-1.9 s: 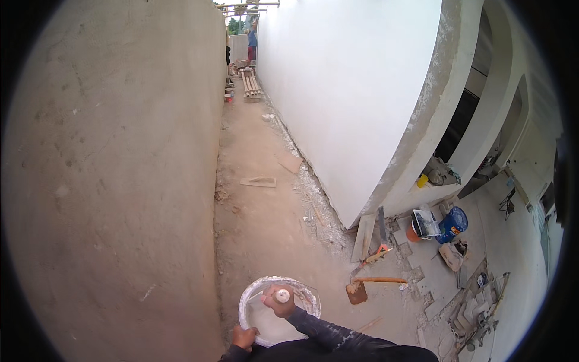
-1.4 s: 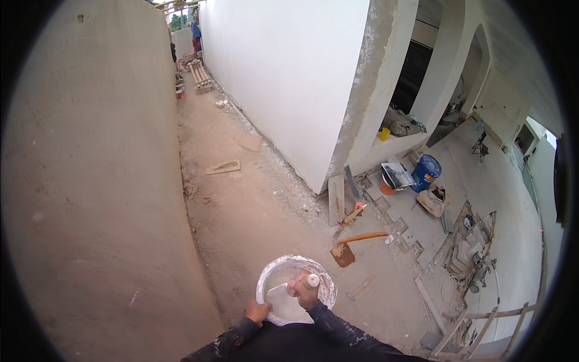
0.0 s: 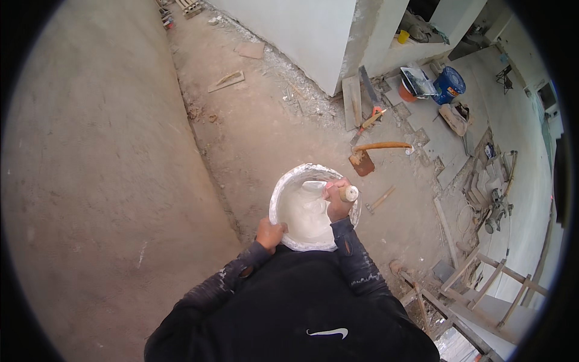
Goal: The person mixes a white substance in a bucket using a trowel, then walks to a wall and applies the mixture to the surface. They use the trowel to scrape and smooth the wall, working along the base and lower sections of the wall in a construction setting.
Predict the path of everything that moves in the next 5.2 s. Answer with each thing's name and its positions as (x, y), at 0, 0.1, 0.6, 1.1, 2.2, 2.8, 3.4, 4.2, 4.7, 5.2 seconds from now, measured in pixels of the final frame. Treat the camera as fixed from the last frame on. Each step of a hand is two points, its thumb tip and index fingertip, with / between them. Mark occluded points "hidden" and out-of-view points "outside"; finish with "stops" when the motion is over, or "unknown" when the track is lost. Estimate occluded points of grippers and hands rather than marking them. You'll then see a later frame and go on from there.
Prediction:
bucket of white plaster: (313, 208) (309, 212) (307, 215) (305, 214) (315, 218) (319, 225) (326, 234) (360, 254) (375, 250) (402, 234)
pointed trowel with wooden handle: (327, 187) (333, 210) (316, 211) (325, 219) (313, 208) (352, 237) (345, 248) (400, 256) (413, 270) (442, 258)
left hand: (284, 229)/(287, 221) (283, 231)/(285, 224) (278, 231)/(281, 226) (277, 227)/(280, 219) (283, 222)/(289, 216) (287, 221)/(294, 217) (295, 231)/(302, 226) (333, 250)/(338, 241) (352, 244)/(357, 236) (382, 223)/(385, 219)
right hand: (331, 188)/(334, 194) (335, 205)/(338, 211) (313, 210)/(319, 215) (337, 206)/(341, 213) (314, 207)/(319, 215) (372, 256)/(370, 262) (355, 243)/(353, 250) (398, 247)/(396, 253) (415, 271)/(413, 278) (444, 268)/(441, 274)

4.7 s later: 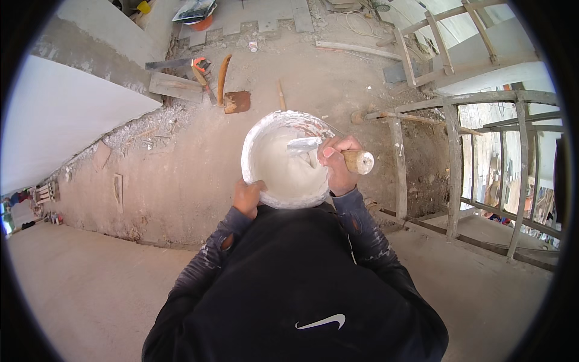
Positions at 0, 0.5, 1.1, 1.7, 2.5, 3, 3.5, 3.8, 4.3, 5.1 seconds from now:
bucket of white plaster: (289, 160) (291, 121) (302, 105) (313, 75) (350, 77) (459, 128) hidden hidden hidden hidden
pointed trowel with wooden handle: (320, 147) (335, 98) (341, 92) (336, 100) (371, 209) (457, 192) (547, 195) hidden hidden (384, 305)
left hand: (264, 186)/(263, 173) (260, 142)/(263, 132) (270, 114)/(274, 109) (289, 88)/(288, 85) (326, 75)/(330, 72) (425, 98)/(420, 102) unknown
right hand: (324, 145)/(332, 151) (349, 103)/(354, 111) (353, 92)/(358, 97) (332, 143)/(348, 134) (387, 219)/(385, 223) (470, 182)/(467, 172) unknown

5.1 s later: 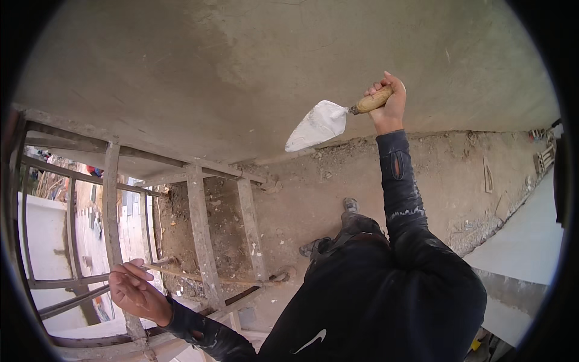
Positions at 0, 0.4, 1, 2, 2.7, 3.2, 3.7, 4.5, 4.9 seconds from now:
pointed trowel with wooden handle: (340, 113) (454, 147) (476, 234) (472, 220) (533, 149) (526, 137) (533, 136) (539, 139) (540, 145)
left hand: (112, 276)/(136, 286) (401, 187)/(394, 203) (467, 165)/(462, 167) (514, 147)/(510, 147) (532, 153)/(531, 156) (526, 141)/(525, 140) (532, 139)/(531, 138) (539, 142)/(538, 141) (540, 146)/(539, 145)
right hand: (389, 74)/(387, 84) (476, 145)/(468, 148) (479, 236)/(477, 243) (474, 219)/(471, 218) (533, 151)/(530, 153) (522, 184)/(521, 186) (536, 166)/(535, 168) (533, 174)/(532, 175) (538, 174)/(538, 174)

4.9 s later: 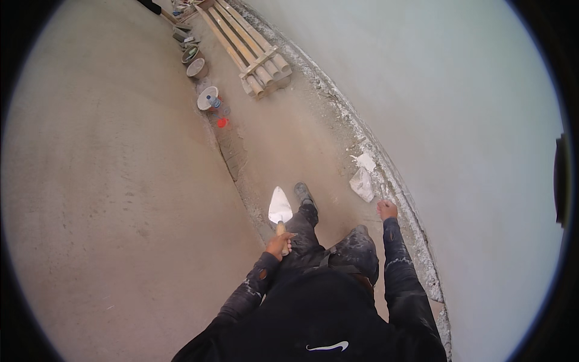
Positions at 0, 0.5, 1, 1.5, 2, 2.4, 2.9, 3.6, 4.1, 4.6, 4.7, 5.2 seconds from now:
pointed trowel with wooden handle: (280, 217) (232, 132) (210, 120) (211, 123) (263, 141) (332, 156) (359, 139) (346, 149) (342, 143) (354, 144) (358, 144) (414, 189)
white stone chunk: (362, 185) (362, 185) (362, 185) (362, 185) (362, 185) (362, 185) (362, 185) (362, 185) (358, 184) (355, 183) (361, 183) (331, 234)
left hand: (292, 234)/(290, 235) (240, 145)/(240, 150) (219, 122)/(222, 127) (217, 120)/(220, 123) (264, 122)/(268, 120) (313, 133)/(318, 133) (340, 128)/(342, 125) (332, 149)/(331, 144) (334, 148)/(333, 142) (342, 146)/(340, 140) (343, 145)/(342, 139) (393, 183)/(399, 181)
right hand: (379, 203)/(378, 204) (333, 185)/(335, 189) (295, 119)/(300, 120) (218, 86)/(221, 90) (229, 95)/(231, 95) (254, 149)/(254, 150) (317, 203)/(313, 203) (362, 200)/(357, 201) (365, 193)/(365, 201) (349, 185)/(356, 195) (354, 185)/(359, 194) (330, 227)/(319, 242)

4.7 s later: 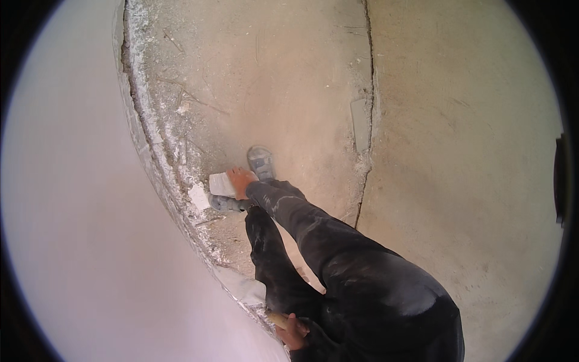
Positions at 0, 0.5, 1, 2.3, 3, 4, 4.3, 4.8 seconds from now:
pointed trowel with wooden handle: (260, 303) (163, 275) (151, 129) hidden hidden hidden hidden hidden
white stone chunk: (223, 184) (331, 152) (404, 106) hidden hidden hidden hidden hidden
left hand: (293, 315)/(291, 319) (223, 292)/(204, 290) (197, 159)/(177, 173) unknown
right hand: (241, 192)/(233, 173) (339, 179)/(360, 151) (415, 122)/(434, 121) unknown

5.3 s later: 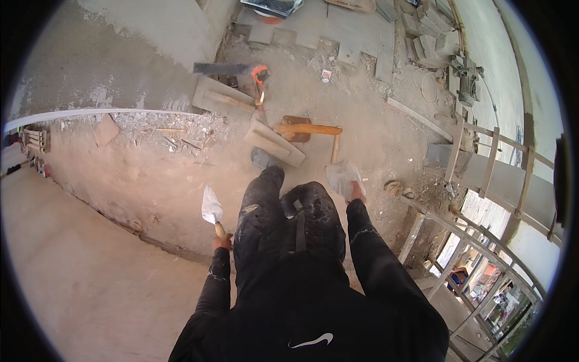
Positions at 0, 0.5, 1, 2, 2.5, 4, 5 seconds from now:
pointed trowel with wooden handle: (215, 218) (255, 207) (258, 226) (251, 227) (250, 228) (162, 164) hidden
white stone chunk: (344, 179) (324, 117) (312, 112) (312, 112) (312, 112) hidden hidden
wooden plastering float: (274, 144) (274, 144) (274, 144) (256, 148) (251, 109) hidden hidden
left hand: (231, 234)/(227, 237) (275, 221)/(273, 225) (279, 235)/(277, 238) (273, 233)/(273, 236) (271, 232)/(273, 234) (173, 265)/(177, 262) (83, 219)/(85, 219)
right hand: (351, 181)/(353, 191) (333, 129)/(333, 138) (279, 159)/(281, 149) (262, 139)/(265, 138) (265, 112)/(265, 116) (162, 166)/(169, 163) (91, 162)/(95, 159)

